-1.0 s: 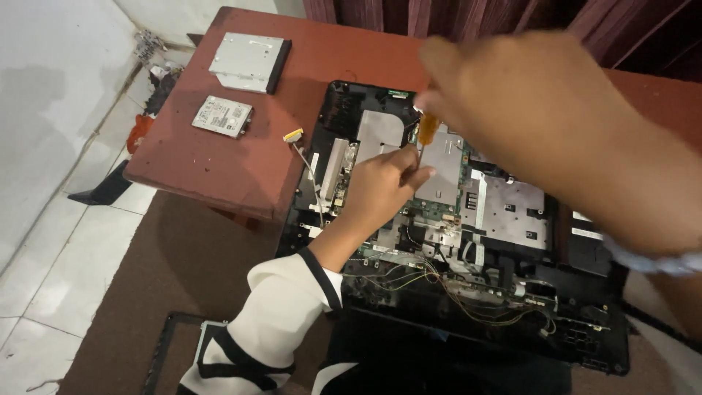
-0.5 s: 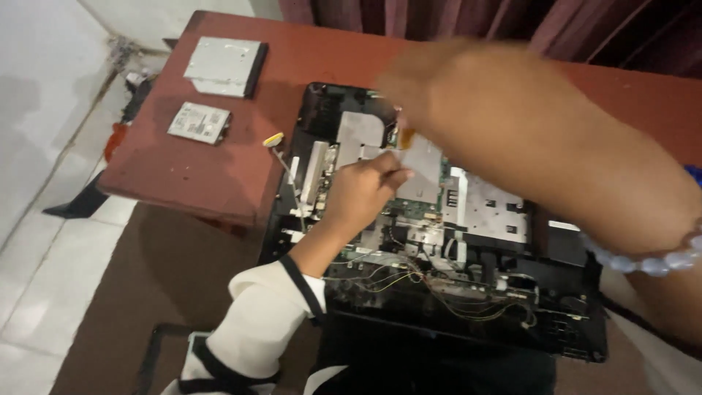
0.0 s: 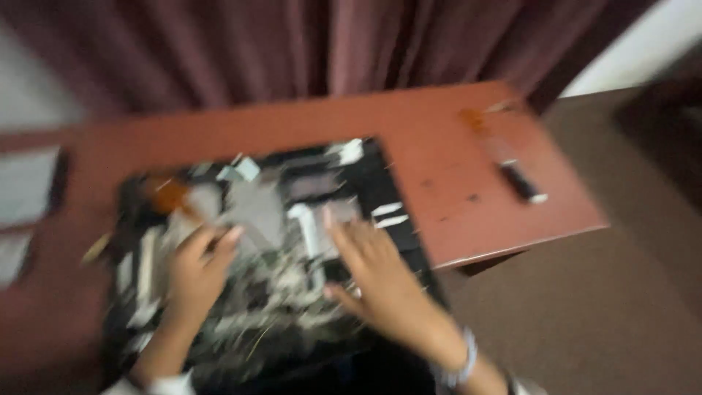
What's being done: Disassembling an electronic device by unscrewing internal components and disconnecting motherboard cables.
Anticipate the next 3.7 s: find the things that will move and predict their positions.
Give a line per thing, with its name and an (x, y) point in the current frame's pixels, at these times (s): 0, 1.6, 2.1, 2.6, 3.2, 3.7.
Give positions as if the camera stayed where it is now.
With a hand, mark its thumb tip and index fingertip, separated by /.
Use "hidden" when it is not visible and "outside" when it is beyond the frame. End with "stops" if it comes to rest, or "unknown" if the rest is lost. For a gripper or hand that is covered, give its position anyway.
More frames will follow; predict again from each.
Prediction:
orange-handled screwdriver: (181, 205) hidden (166, 190) (185, 197) (178, 212) (172, 223)
right hand: (326, 289)/(327, 223) (135, 210)/(147, 188) (136, 193)/(113, 135) (149, 184)/(134, 180) (195, 209)/(113, 179) (257, 241)/(245, 185)

